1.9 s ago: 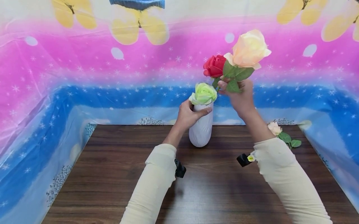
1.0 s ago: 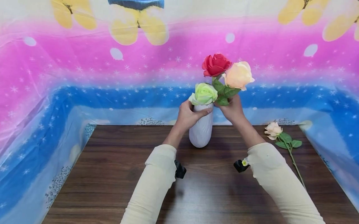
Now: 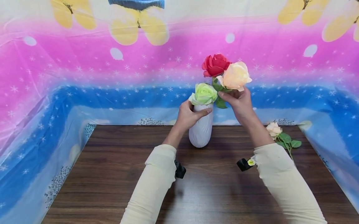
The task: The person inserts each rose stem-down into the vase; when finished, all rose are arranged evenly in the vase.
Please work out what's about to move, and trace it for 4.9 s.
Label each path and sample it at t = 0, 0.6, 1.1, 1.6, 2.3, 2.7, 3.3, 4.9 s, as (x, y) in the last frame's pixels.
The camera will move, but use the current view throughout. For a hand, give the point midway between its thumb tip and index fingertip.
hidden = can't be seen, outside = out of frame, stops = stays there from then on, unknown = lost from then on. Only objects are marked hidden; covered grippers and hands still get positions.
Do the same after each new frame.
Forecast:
peach rose: (234, 78) (232, 76) (224, 78) stops
right hand: (217, 88) (213, 90) (209, 91) (216, 97) (239, 110) (260, 116) (286, 137) (277, 152)

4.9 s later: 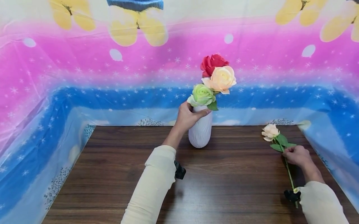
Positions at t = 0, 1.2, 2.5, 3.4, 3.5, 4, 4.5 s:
peach rose: (280, 144) (276, 126) (260, 111) (251, 98) (253, 94) (278, 74) (294, 62)
right hand: (277, 152) (269, 131) (250, 121) (241, 109) (242, 106) (252, 82) (264, 68)

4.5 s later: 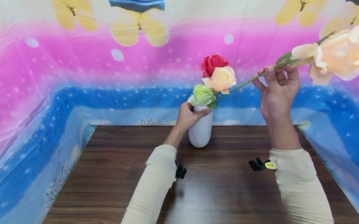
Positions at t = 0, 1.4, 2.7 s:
peach rose: (292, 62) (237, 77) (246, 83)
right hand: (264, 68) (219, 80) (232, 77)

